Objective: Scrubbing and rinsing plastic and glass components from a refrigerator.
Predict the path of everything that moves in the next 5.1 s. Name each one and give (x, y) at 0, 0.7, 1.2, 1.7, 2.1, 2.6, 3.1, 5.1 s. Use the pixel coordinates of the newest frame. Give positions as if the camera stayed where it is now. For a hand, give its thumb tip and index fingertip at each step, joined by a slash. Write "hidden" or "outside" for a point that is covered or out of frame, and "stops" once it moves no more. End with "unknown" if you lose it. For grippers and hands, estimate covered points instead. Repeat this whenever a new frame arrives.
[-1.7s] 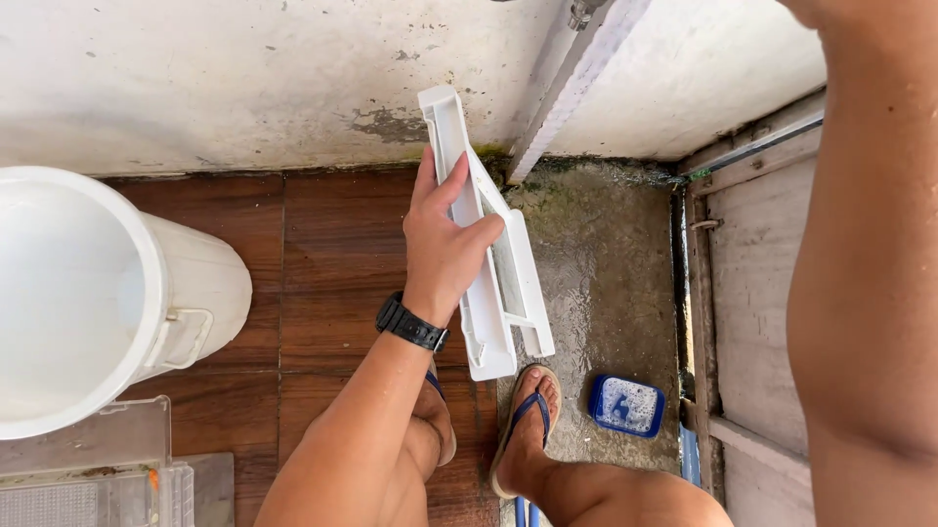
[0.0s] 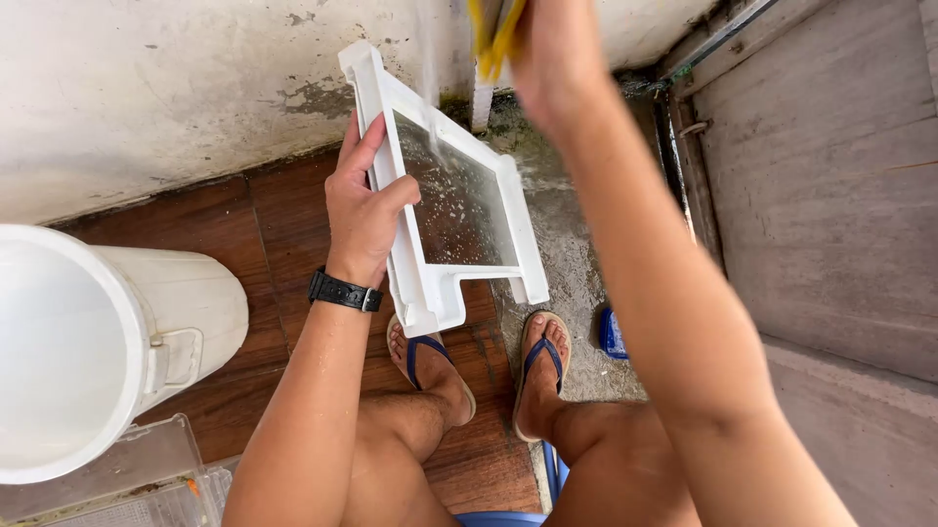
white-framed glass refrigerator shelf: (451, 202) (426, 210) (422, 216) (439, 194) (439, 197) (448, 192) (448, 188) (450, 209)
yellow and grey scrub sponge: hidden (429, 155) (433, 164) (419, 200) (428, 183) (434, 154) (449, 140) hidden
left hand: (409, 189)/(387, 114) (401, 192)/(376, 116) (404, 194)/(380, 126) (401, 189)/(379, 123) (405, 197)/(386, 132) (417, 204)/(407, 138) (425, 205)/(417, 140) (433, 217)/(383, 130)

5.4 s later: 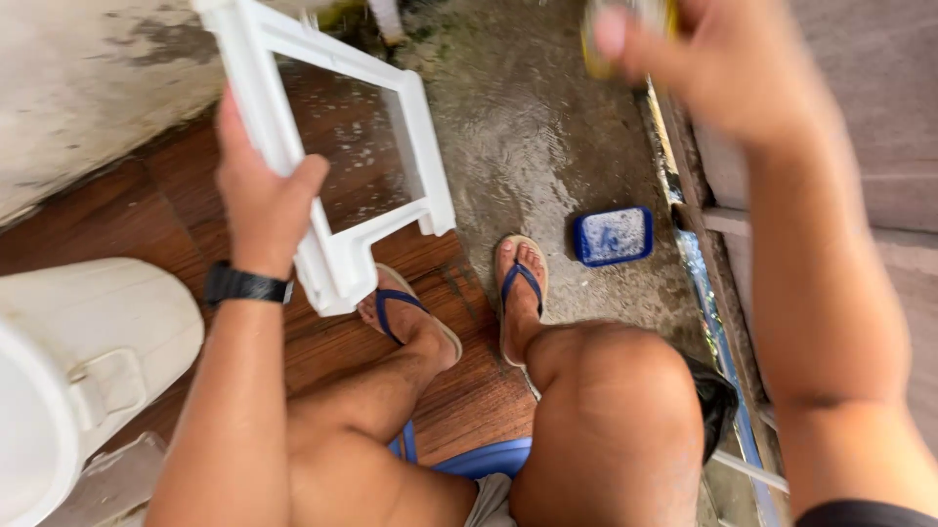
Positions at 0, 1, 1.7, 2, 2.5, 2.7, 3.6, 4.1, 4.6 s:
white-framed glass refrigerator shelf: (340, 146) (363, 148) (359, 129) (354, 126) (334, 135) (338, 137) (351, 117) stops
yellow and grey scrub sponge: (619, 35) (619, 231) (539, 190) (411, 152) (337, 164) (320, 94) (325, 87) (398, 96) (403, 80)
left hand: (312, 164)/(229, 81) (303, 173)/(285, 117) (319, 164)/(246, 75) (331, 172)/(251, 75) (347, 181)/(239, 76) (337, 186)/(244, 82) (334, 176)/(263, 69) (330, 179)/(259, 72) (335, 177)/(264, 67)
right hand: outside (605, 235)/(634, 220) (543, 181)/(536, 173) (418, 150)/(403, 133) (354, 185)/(322, 148) (335, 120)/(300, 76) (340, 111)/(332, 68) (391, 88)/(395, 86) (400, 69)/(397, 64)

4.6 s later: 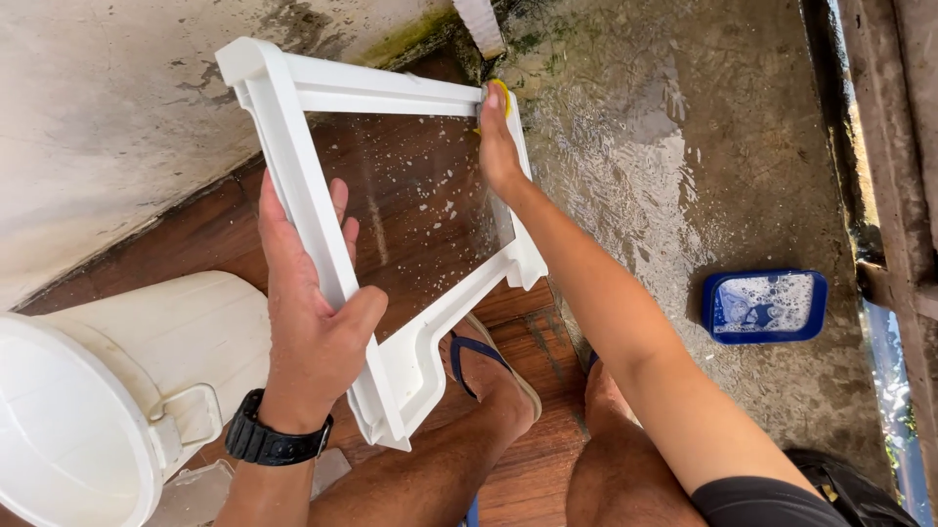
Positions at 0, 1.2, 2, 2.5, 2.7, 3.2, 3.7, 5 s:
white-framed glass refrigerator shelf: (399, 212) (395, 221) (396, 231) (397, 235) (393, 236) (388, 236) (389, 237) (396, 231)
yellow and grey scrub sponge: (497, 102) (400, 343) (412, 332) (422, 312) (407, 342) (413, 304) (420, 322) (496, 195)
left hand: (365, 295)/(275, 164) (360, 254)/(272, 182) (370, 249)/(288, 192) (371, 249)/(288, 193) (371, 248)/(290, 196) (360, 254)/(286, 198) (358, 255)/(285, 195) (354, 270)/(271, 194)
right hand: (493, 94)/(493, 79) (433, 387)/(400, 385) (428, 359)/(413, 350) (449, 313)/(422, 333) (432, 348)/(410, 368) (432, 358)/(400, 354) (430, 373)/(407, 353) (495, 193)/(497, 170)

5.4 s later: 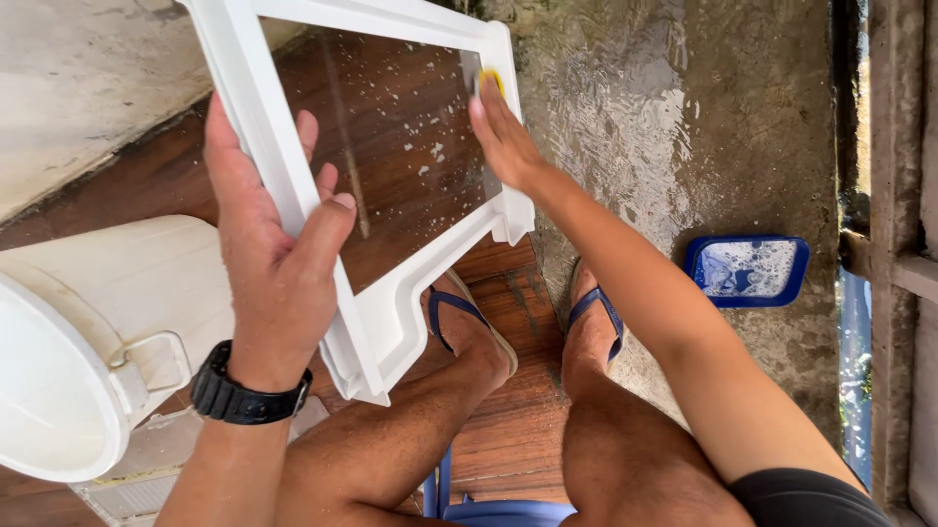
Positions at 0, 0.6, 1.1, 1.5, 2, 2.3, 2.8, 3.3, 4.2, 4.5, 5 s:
white-framed glass refrigerator shelf: (388, 149) (388, 150) (389, 148) (392, 149) (391, 144) (398, 141) (397, 144) (390, 144) (400, 165) stops
yellow and grey scrub sponge: (488, 91) (406, 137) (376, 172) (321, 35) (323, 39) (328, 45) (323, 34) (328, 32) (325, 41) (404, 52) (347, 83)
left hand: (337, 203)/(230, 93) (346, 204)/(242, 92) (351, 210)/(239, 89) (356, 208)/(252, 83) (356, 207)/(250, 84) (361, 205)/(256, 81) (361, 211)/(258, 80) (358, 208)/(249, 84) (357, 220)/(248, 82) (354, 220)/(238, 79) (361, 221)/(249, 81)
right hand: (473, 102)/(490, 74) (412, 206)/(407, 113) (401, 264)/(365, 173) (342, 143)/(294, 40) (343, 139)/(288, 52) (342, 117)/(301, 51) (351, 83)/(314, 20) (343, 73)/(320, 16) (336, 77)/(314, 29) (395, 97)/(386, 36) (353, 172)/(294, 86)

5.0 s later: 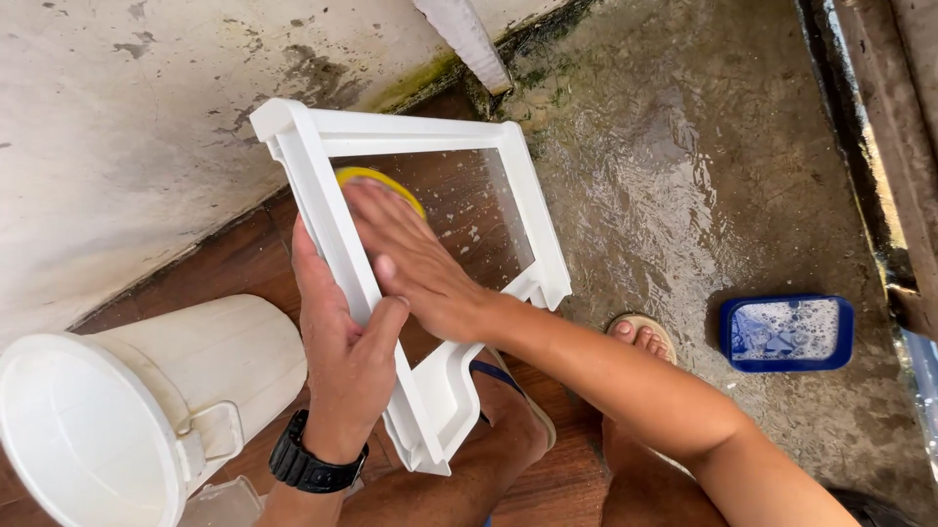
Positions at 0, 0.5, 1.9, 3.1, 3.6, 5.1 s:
white-framed glass refrigerator shelf: (422, 256) (412, 242) (414, 242) (443, 239) (492, 331) (430, 294)
yellow and grey scrub sponge: (378, 195) (495, 222) (475, 170) (487, 108) (614, 277) (664, 279)
left hand: (390, 301)/(306, 205) (388, 292)/(306, 201) (391, 293)/(308, 194) (403, 286)/(323, 178) (493, 397)/(527, 318) (329, 310)/(345, 291)
right hand: (382, 262)/(340, 199) (489, 247)/(489, 207) (457, 201)/(467, 153) (496, 109)/(484, 102) (604, 313)/(626, 293) (666, 269)/(674, 262)

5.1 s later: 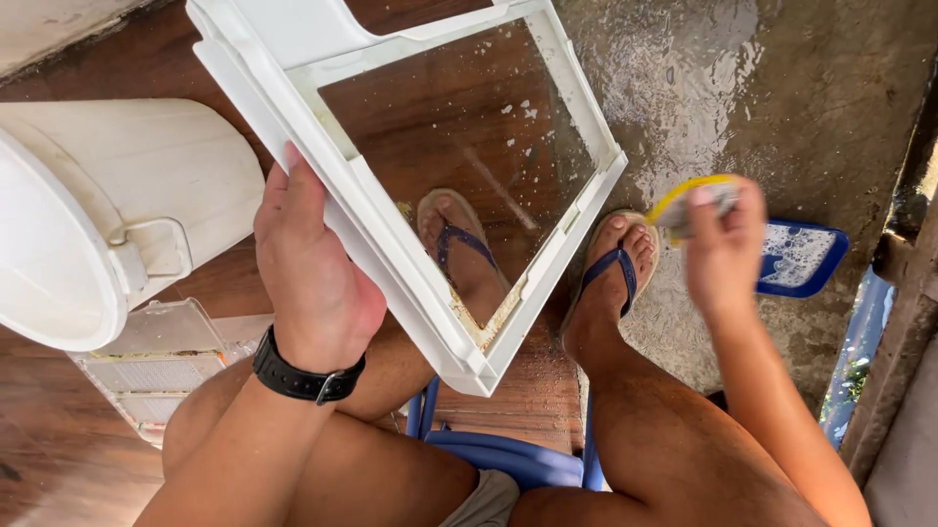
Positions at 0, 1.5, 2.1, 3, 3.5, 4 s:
white-framed glass refrigerator shelf: (440, 161) (450, 164) (439, 161) (441, 182) (453, 177) (448, 179)
yellow and grey scrub sponge: (692, 205) (637, 202) (430, 216) (348, 66) (360, 93) (492, 106)
left hand: (296, 150)/(323, 129) (286, 125)/(341, 130) (280, 117)/(340, 121) (302, 138)/(354, 118) (304, 133)/(359, 113) (305, 138)/(359, 143)
right hand: (700, 194)/(709, 188) (640, 202)/(630, 188) (445, 250)/(427, 238) (386, 133)/(354, 75) (414, 163)/(377, 68) (499, 179)/(490, 101)

